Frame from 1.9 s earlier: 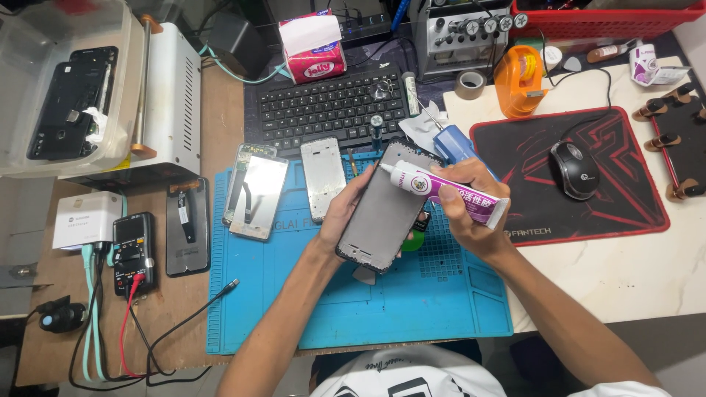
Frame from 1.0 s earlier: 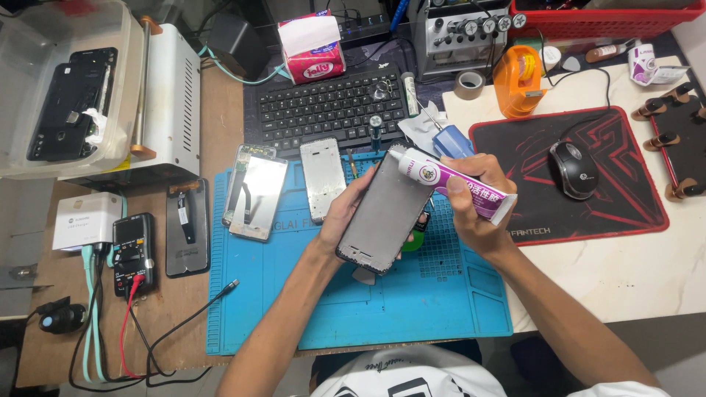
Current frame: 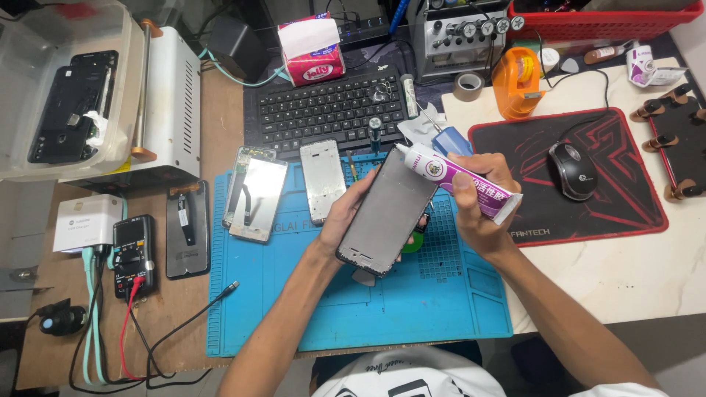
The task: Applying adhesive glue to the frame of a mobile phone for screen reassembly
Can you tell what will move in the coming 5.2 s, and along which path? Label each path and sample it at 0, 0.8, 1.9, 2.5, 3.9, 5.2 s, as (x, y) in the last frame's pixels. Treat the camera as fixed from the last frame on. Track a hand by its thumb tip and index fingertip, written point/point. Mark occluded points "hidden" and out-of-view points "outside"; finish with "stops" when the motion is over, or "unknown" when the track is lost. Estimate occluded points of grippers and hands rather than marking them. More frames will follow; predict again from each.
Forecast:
black phone frame with grey plate: (387, 211) (387, 194) (406, 177) stops
purple and white glue tube: (461, 183) (487, 171) (426, 191) (421, 194) (419, 198) (425, 195)
left hand: (374, 180)/(418, 187) (364, 159)/(405, 167) (350, 166)/(402, 158) (351, 167)/(401, 159) stops
right hand: (466, 168)/(459, 166) (502, 163)/(495, 155) (419, 183)/(420, 173) (415, 187)/(416, 178) (410, 191)/(410, 181) (419, 187)/(420, 179)

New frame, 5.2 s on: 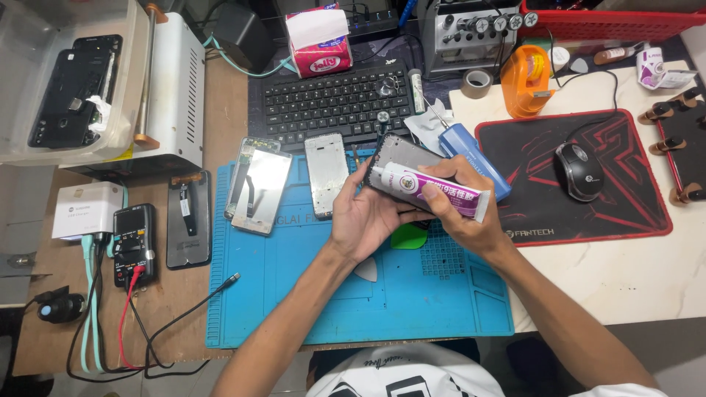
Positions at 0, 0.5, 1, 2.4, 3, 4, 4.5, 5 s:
purple and white glue tube: (434, 192) (435, 194) (435, 194) (439, 191) (441, 186) (443, 183) stops
left hand: (361, 164)/(406, 158) (361, 164)/(394, 133) (364, 165)/(396, 133) (367, 166)/(399, 135) stops

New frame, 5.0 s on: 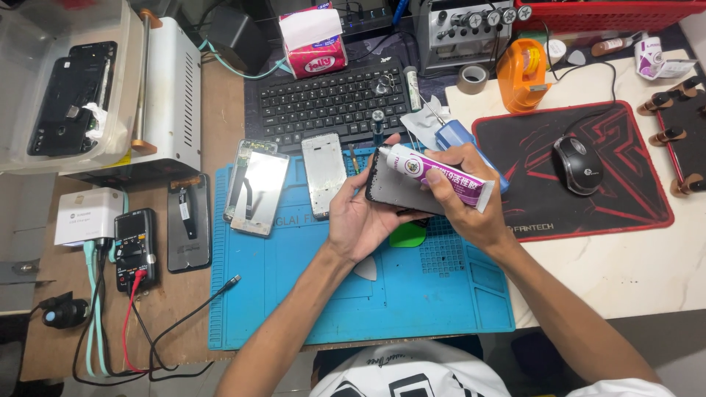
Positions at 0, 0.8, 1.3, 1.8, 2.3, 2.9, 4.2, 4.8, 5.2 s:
black phone frame with grey plate: (416, 182) (418, 181) (417, 176) (393, 157) (397, 196) (399, 197) (388, 197) stops
purple and white glue tube: (438, 178) (441, 176) (481, 163) (516, 145) (475, 155) (458, 174) (456, 178) (463, 170) (463, 171)
left hand: (363, 168)/(397, 135) (363, 169)/(396, 134) (346, 162)/(380, 135) (335, 156)/(338, 127) (371, 176)/(408, 152) (380, 166)/(425, 159) (379, 169)/(417, 167) (381, 170)/(414, 173) (382, 169)/(417, 174)
right hand: (429, 171)/(431, 162) (430, 174)/(433, 164) (482, 155)/(480, 147) (524, 135)/(520, 132) (474, 144)/(470, 137) (451, 168)/(451, 157) (451, 171)/(452, 165) (460, 161)/(462, 157) (460, 162)/(460, 157)

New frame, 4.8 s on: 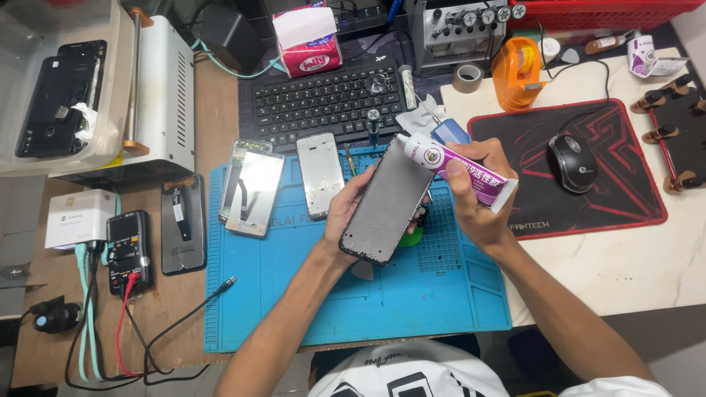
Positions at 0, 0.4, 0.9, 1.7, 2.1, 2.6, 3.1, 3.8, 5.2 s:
purple and white glue tube: (459, 170) (459, 170) (455, 174) (459, 171) (455, 175) (456, 175) (455, 178) (455, 177) (450, 184)
right hand: (456, 161)/(458, 157) (456, 161)/(456, 157) (450, 164)/(452, 162) (456, 162)/(456, 160) (451, 166)/(451, 161) (450, 168)/(451, 162) (449, 168)/(451, 166) (450, 166)/(450, 165) (444, 173)/(444, 172)

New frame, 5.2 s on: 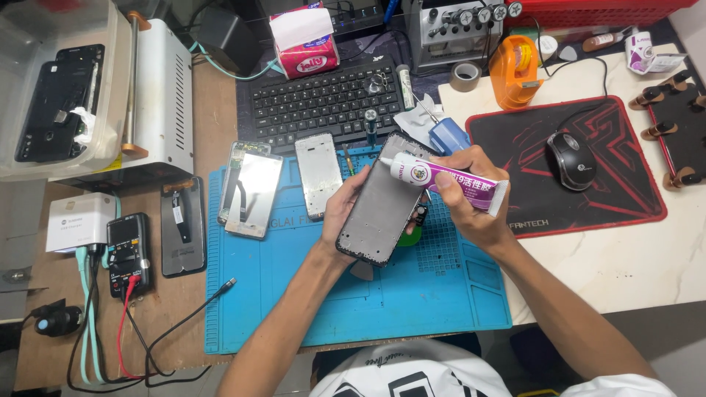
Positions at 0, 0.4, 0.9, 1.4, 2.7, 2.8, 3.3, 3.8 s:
purple and white glue tube: (448, 183) (451, 181) (447, 184) (444, 185) (437, 192) (435, 194) (434, 197) (467, 154)
left hand: (376, 167)/(415, 168) (379, 167)/(418, 168) (376, 168)/(417, 170) (374, 168)/(417, 169) (374, 169)/(412, 174) (373, 168)/(411, 172) (373, 168)/(411, 170) (359, 161)/(403, 165)
right hand: (442, 172)/(443, 171) (443, 170)/(443, 167) (440, 175)/(441, 174) (438, 176)/(437, 172) (431, 180)/(429, 177) (429, 182)/(425, 180) (427, 185)/(424, 182) (464, 156)/(458, 137)

